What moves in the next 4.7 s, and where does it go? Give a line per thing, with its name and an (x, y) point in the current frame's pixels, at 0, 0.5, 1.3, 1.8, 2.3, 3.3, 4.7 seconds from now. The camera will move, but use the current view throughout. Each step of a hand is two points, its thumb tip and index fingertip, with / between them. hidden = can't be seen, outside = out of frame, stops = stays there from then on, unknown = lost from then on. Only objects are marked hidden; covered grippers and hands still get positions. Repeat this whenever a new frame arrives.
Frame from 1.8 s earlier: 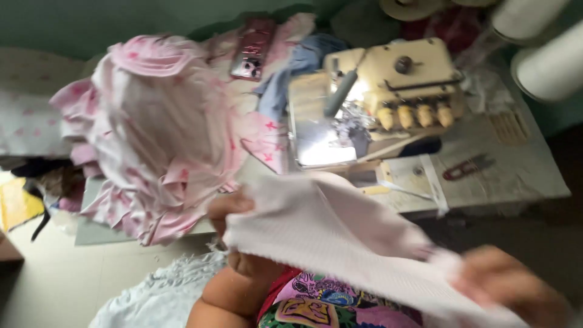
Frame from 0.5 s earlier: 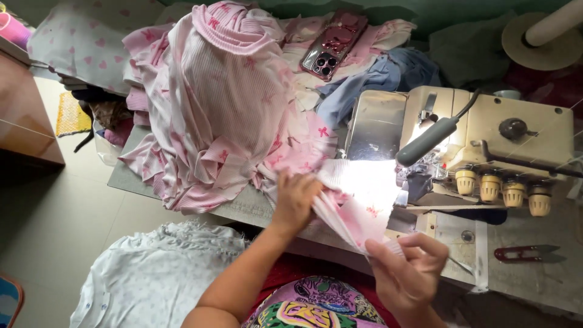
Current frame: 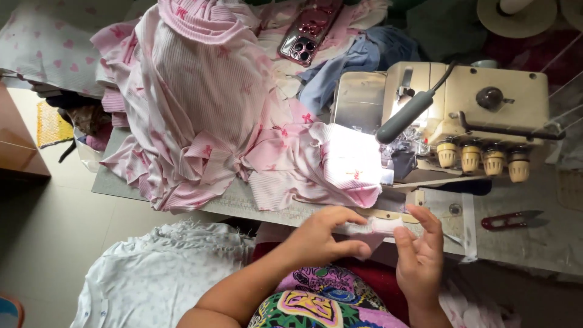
pink ribbed top with bow print: (314, 166) (314, 166) (314, 166) (314, 166) (314, 166) (347, 172) (335, 170)
pink ribbed neckband strip: (378, 228) (366, 250) (365, 234) (361, 231) (387, 204) (376, 196) (373, 166)
left hand: (366, 248)/(365, 226) (375, 241)/(379, 231) (338, 228)/(334, 224) (341, 203)/(341, 197) (392, 165)/(394, 163) (386, 145)/(378, 143) (340, 159)/(338, 157)
right hand: (400, 231)/(409, 212) (380, 248)/(367, 230) (380, 260)/(390, 253) (389, 239)/(393, 230) (418, 217)/(424, 213) (388, 207)/(404, 207) (355, 192)/(357, 195)

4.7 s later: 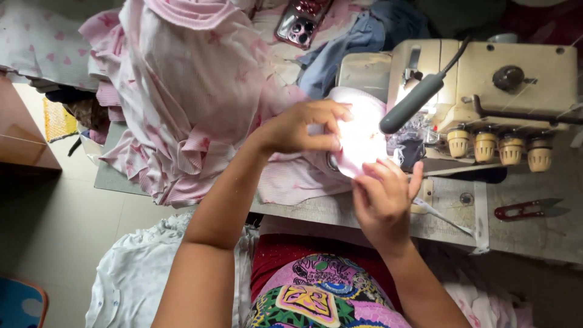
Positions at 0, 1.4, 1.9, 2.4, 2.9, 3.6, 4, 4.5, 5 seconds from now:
pink ribbed top with bow print: (332, 159) (328, 159) (341, 168) (358, 168) (345, 167) (346, 169) (346, 149) (340, 165) (338, 167)
pink ribbed neckband strip: (373, 155) (395, 199) (372, 198) (379, 201) (356, 211) (384, 188) (386, 186) (375, 199) (378, 201)
left hand: (337, 148)/(335, 146) (315, 119)/(325, 118) (336, 233)/(354, 232) (355, 233)/(351, 225) (331, 251)/(338, 247) (364, 172)/(360, 165) (360, 210)/(362, 205) (349, 260)/(346, 258) (355, 252)/(351, 249)
right hand: (355, 183)/(356, 186) (406, 251)/(403, 248) (351, 235)/(349, 231) (361, 245)/(358, 238) (368, 211)/(355, 203) (384, 218)/(382, 216) (402, 195)/(407, 183) (393, 205)/(385, 200) (383, 204)/(386, 202)

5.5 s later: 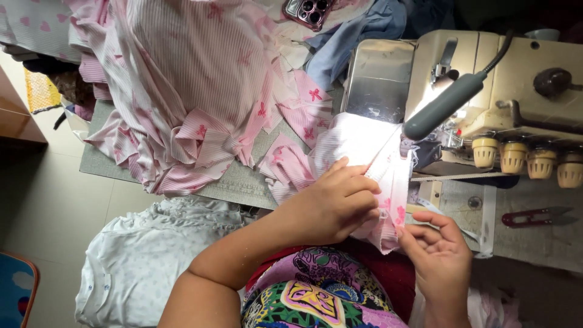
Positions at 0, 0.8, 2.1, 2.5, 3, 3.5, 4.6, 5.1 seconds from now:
pink ribbed top with bow print: (346, 155) (329, 177) (358, 141) (360, 102) (336, 160) (312, 186) (338, 162) (351, 154)
pink ribbed neckband strip: (397, 200) (370, 208) (403, 186) (398, 156) (394, 161) (326, 192) (390, 209) (391, 179)
left hand: (374, 213)/(373, 204) (343, 266)/(323, 258) (319, 145)/(310, 115) (322, 97)/(323, 69) (323, 109)/(339, 107) (259, 203)/(261, 208) (351, 205)/(348, 195) (354, 132)/(356, 135)
right hand: (397, 231)/(414, 217) (347, 278)/(365, 256) (382, 245)/(399, 240) (390, 180)/(401, 185) (394, 180)/(415, 167) (352, 187)/(353, 170) (388, 285)/(384, 278) (383, 220)/(390, 217)

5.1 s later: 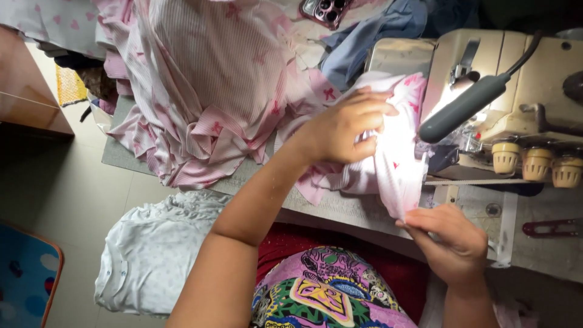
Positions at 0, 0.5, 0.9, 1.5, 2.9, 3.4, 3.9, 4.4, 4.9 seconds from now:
pink ribbed top with bow print: (369, 155) (364, 161) (371, 160) (370, 136) (365, 138) (361, 147) (366, 130) (351, 167) (385, 197)
pink ribbed neckband strip: (410, 182) (382, 203) (402, 229) (412, 179) (410, 167) (410, 178) (413, 149) (350, 170) (393, 214)
left hand: (373, 133)/(375, 136) (344, 273)/(331, 263) (377, 188)/(387, 188) (390, 133)/(397, 127) (393, 179)/(392, 180) (399, 195)/(411, 187) (394, 177)/(403, 173) (374, 218)/(382, 209) (356, 250)/(340, 235)
right hand: (400, 223)/(407, 220) (372, 239)/(373, 229) (403, 319)/(394, 309) (417, 225)/(413, 227) (420, 193)/(412, 189) (411, 228)/(408, 225) (406, 199)/(403, 195) (415, 216)/(417, 206) (445, 231)/(462, 235)

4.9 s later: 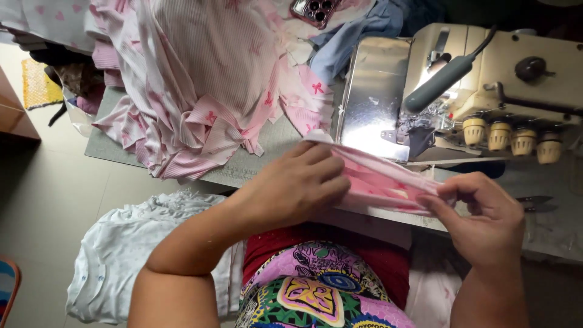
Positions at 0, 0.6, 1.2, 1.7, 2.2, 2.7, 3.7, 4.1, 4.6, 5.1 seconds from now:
pink ribbed top with bow print: (369, 182) (295, 146) (207, 65) stops
pink ribbed neckband strip: (383, 173) (260, 115) hidden hidden hidden hidden hidden hidden hidden hidden
pink ribbed neckband strip: hidden hidden (329, 219) (335, 220) (339, 219) (354, 240) (378, 206) (397, 154) (411, 132) (347, 147)
left hand: (352, 202)/(337, 191) (103, 53)/(85, 38) (253, 206)/(257, 202) (258, 196)/(251, 194) (243, 203)/(244, 196) (304, 230)/(303, 226) (357, 201)/(357, 201) (381, 137)/(376, 134) (388, 108)/(388, 107) (339, 134)/(340, 130)
right hand: (426, 190)/(441, 190) (369, 84)/(383, 73) (415, 253)/(410, 257) (420, 246)/(423, 242) (431, 250)/(429, 254) (403, 259)/(421, 239) (405, 219)/(409, 207) (425, 166)/(425, 152) (436, 144)/(448, 137) (394, 169)/(387, 167)

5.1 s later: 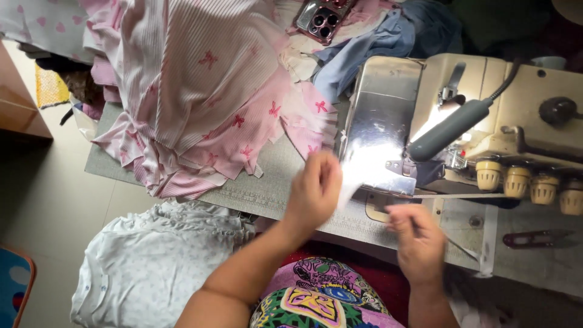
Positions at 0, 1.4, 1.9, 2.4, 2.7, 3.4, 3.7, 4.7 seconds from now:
pink ribbed neckband strip: (348, 187) hidden hidden hidden hidden hidden hidden (371, 268)
pink ribbed top with bow print: hidden outside outside outside (313, 160) (333, 155) (331, 189) (334, 171)
left hand: (339, 175)/(341, 170) outside outside (314, 315)/(310, 287) (371, 163)/(387, 125) (358, 195)/(360, 196) (310, 172)/(305, 177) (379, 269)/(385, 260)
right hand: (399, 213)/(391, 207) (437, 264)/(442, 267) outside unknown

